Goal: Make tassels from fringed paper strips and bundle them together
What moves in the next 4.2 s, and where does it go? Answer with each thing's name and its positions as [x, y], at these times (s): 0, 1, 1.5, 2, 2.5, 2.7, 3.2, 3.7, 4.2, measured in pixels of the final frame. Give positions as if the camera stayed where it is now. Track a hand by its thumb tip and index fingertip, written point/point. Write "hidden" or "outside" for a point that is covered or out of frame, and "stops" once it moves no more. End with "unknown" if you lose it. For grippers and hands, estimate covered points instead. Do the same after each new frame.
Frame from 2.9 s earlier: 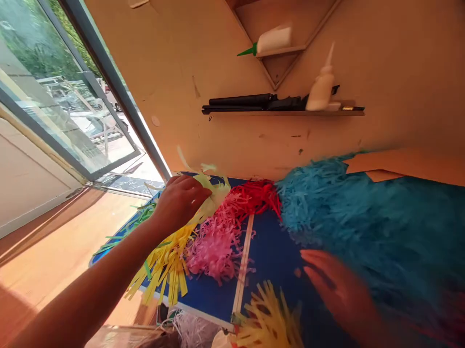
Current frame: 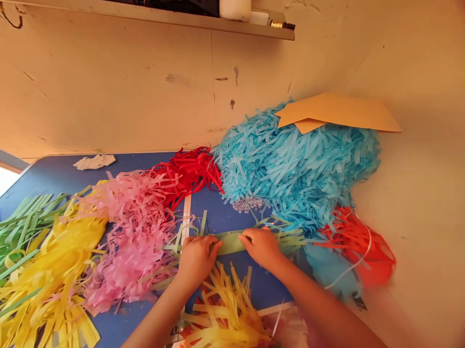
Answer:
light green fringed paper tassel: [230, 243] [232, 240] [227, 239] [228, 236] [229, 234] stops
left hand: [219, 244]/[217, 246] [219, 247]/[224, 248] [209, 244]/[217, 243] [217, 234]/[213, 243] [216, 239]/[223, 239] [224, 242]/[225, 240] [215, 237]/[218, 238] [216, 232]/[213, 236] [217, 234]/[227, 236]
right hand: [243, 236]/[247, 245] [245, 238]/[241, 230] [246, 245]/[240, 242] [240, 231]/[247, 237] [239, 238]/[239, 237] [236, 234]/[238, 239] [243, 230]/[245, 233] [244, 229]/[248, 232] [237, 231]/[239, 235]

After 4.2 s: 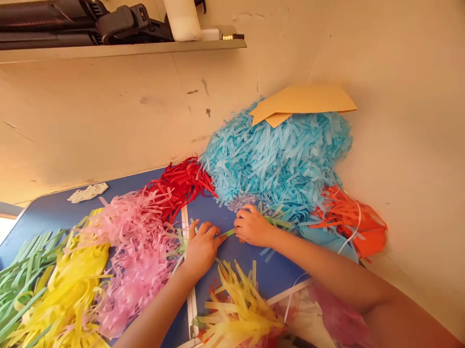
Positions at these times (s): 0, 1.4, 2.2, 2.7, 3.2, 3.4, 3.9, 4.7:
light green fringed paper tassel: [228, 233] [234, 231] [243, 260] [236, 298] [182, 271] [187, 275] [211, 284] [205, 284]
left hand: [216, 237]/[227, 237] [221, 235]/[227, 235] [206, 252]/[219, 246] [226, 270]/[231, 266] [173, 272]/[174, 267] [229, 255]/[232, 257] [246, 265]/[252, 270] [255, 271]/[258, 275]
right hand: [235, 230]/[238, 234] [244, 224]/[246, 225] [214, 243]/[220, 256] [226, 261]/[227, 261] [275, 232]/[269, 233] [275, 237]/[270, 238] [260, 265]/[257, 269] [265, 271]/[259, 268]

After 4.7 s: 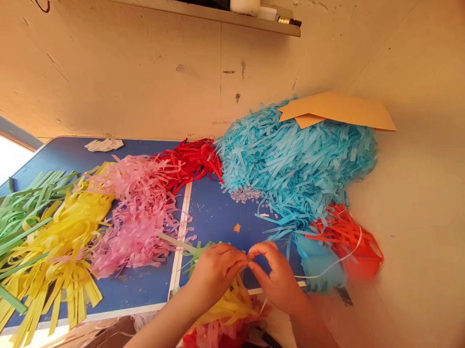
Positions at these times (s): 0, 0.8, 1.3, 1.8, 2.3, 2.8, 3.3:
light green fringed paper tassel: [196, 256] [236, 271] [236, 267] [234, 270] [205, 260] [213, 289] [225, 329]
white string: [340, 260] [340, 260] [340, 260] [340, 260] [340, 260] [331, 259] [326, 275]
left hand: [246, 258]/[248, 263] [248, 263]/[251, 271] [250, 269]/[252, 260] [246, 262]/[249, 264] [252, 257]/[252, 264] unknown
right hand: [254, 261]/[250, 258] [258, 264]/[255, 264] [257, 261]/[254, 266] [260, 260]/[256, 266] [256, 262]/[254, 269] [345, 205]/[339, 205] [367, 234]/[358, 231]

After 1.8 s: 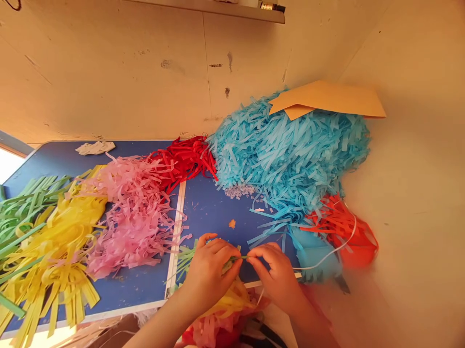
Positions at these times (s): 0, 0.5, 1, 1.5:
light green fringed paper tassel: [227, 265] [197, 257] [204, 285] [215, 323]
white string: [336, 250] [336, 250] [326, 249] [319, 265]
right hand: [252, 254]/[248, 260] [249, 256]/[246, 263] [339, 196]/[333, 196] [357, 223]/[350, 221]

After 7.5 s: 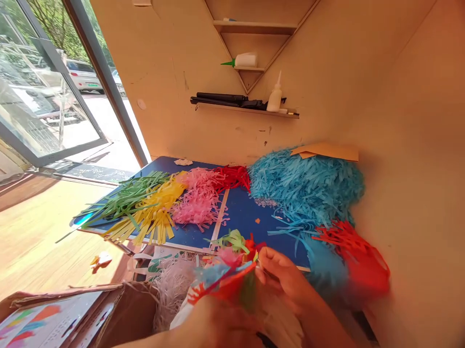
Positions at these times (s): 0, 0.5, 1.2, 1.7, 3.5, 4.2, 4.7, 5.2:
white string: [271, 253] [271, 260] [263, 259] [265, 258] [249, 263] [264, 253] [272, 248] [265, 275]
multicolored paper tassel bundle: [231, 276] [229, 295] [240, 303] [236, 303] [234, 298] [270, 261] [224, 246] [193, 236]
right hand: [259, 251]/[262, 263] [267, 265]/[266, 263] [268, 258]/[264, 264] [271, 256]/[272, 264] [242, 285]/[240, 247] [274, 244]/[269, 240] [268, 258]/[264, 252] [307, 312]/[297, 304]

